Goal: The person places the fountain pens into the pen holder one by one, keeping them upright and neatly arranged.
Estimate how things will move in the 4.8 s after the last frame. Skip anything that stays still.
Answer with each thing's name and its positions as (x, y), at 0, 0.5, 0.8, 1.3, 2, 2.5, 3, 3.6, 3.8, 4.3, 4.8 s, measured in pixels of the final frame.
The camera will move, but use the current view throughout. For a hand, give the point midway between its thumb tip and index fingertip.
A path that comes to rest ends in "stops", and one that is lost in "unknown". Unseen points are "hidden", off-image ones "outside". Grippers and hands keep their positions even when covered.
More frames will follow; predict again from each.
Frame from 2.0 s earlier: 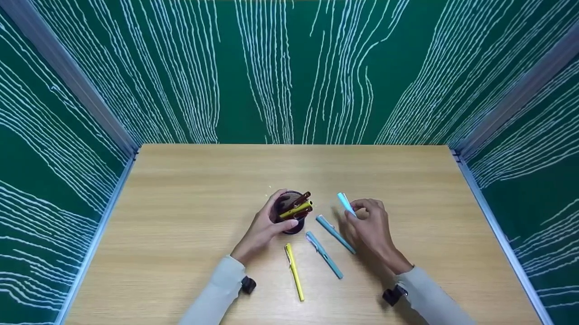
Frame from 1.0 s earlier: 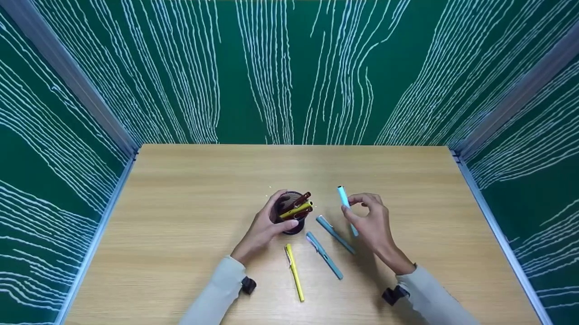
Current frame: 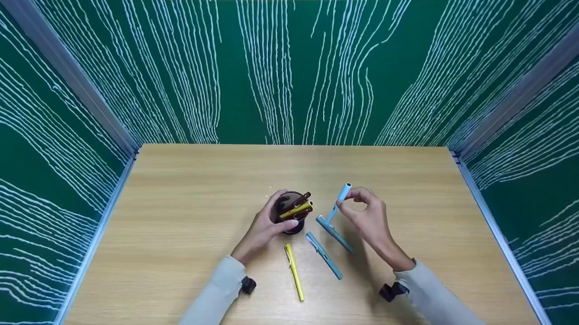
light blue fountain pen: (337, 204) (331, 199) (325, 197) (317, 190) (308, 202) (304, 205) (298, 208) (294, 210) stops
right hand: (351, 198) (345, 193) (339, 190) (331, 184) (323, 201) (321, 203) (322, 204) (330, 207) (333, 211) (337, 219) (342, 225)

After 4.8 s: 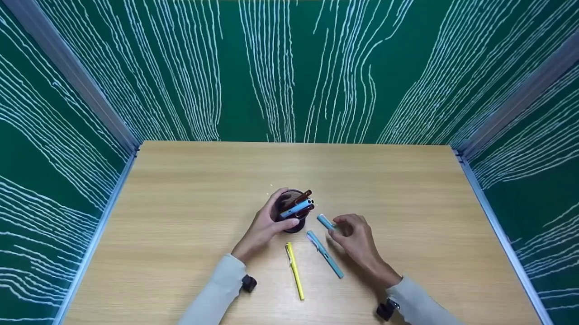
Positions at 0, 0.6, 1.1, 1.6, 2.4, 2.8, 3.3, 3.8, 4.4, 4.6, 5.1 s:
teal fountain pen: (337, 234) (337, 234) (337, 234) (337, 232) (341, 230) (344, 226) (344, 218) (342, 210) (341, 200) (343, 197) (339, 191)
right hand: (343, 224) (341, 228) (341, 229) (342, 228) (346, 226) (349, 222) (351, 215) (352, 208) (354, 197) (356, 195) (353, 189)

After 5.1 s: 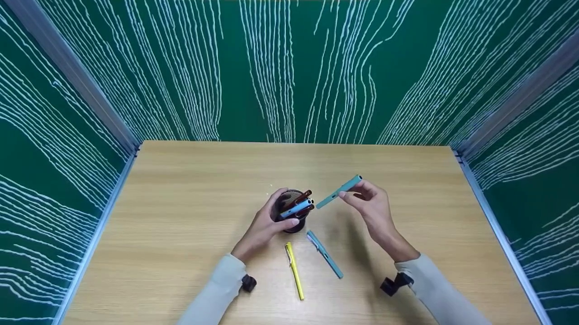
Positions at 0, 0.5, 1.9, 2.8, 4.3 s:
teal fountain pen: (339, 191) (331, 185) (302, 191) (291, 199) (291, 199)
right hand: (354, 190) (346, 182) (317, 188) (322, 181) (331, 224)

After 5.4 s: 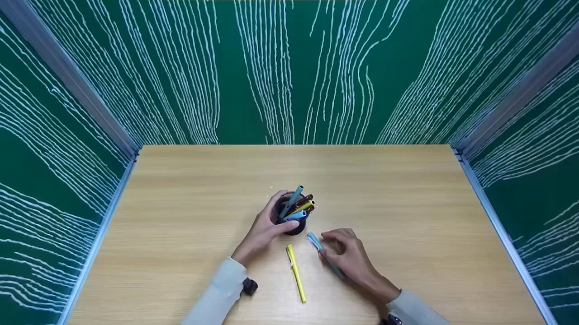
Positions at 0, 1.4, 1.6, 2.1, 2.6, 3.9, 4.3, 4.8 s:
teal fountain pen with silver clip: (326, 255) (325, 254) (326, 253) (328, 251) (334, 248) (344, 227) (344, 212) (343, 203)
right hand: (332, 241) (328, 244) (327, 246) (331, 246) (336, 242) (349, 222) (354, 211) (358, 197)

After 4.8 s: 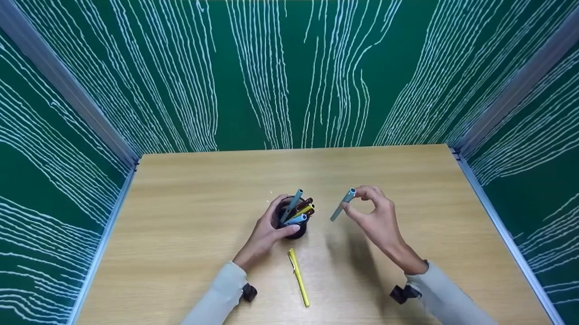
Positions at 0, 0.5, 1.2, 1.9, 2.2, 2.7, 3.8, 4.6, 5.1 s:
teal fountain pen with silver clip: (343, 205) (347, 190) (332, 188) (315, 196) (311, 201) (307, 204) (295, 212) stops
right hand: (357, 199) (362, 184) (352, 182) (334, 192) (328, 197) (325, 199) (333, 215) (331, 232) (326, 240)

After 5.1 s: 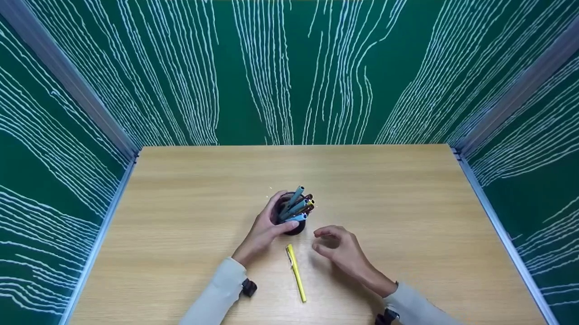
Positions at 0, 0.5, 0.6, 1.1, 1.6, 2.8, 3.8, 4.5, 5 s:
yellow fountain pen: (297, 273) (297, 273) (297, 273) (297, 273) (297, 273) (298, 272) (300, 271) (308, 263) (323, 251)
right hand: (325, 237) (319, 248) (318, 250) (312, 255) (307, 258) (303, 266) (303, 267) (311, 259) (326, 249)

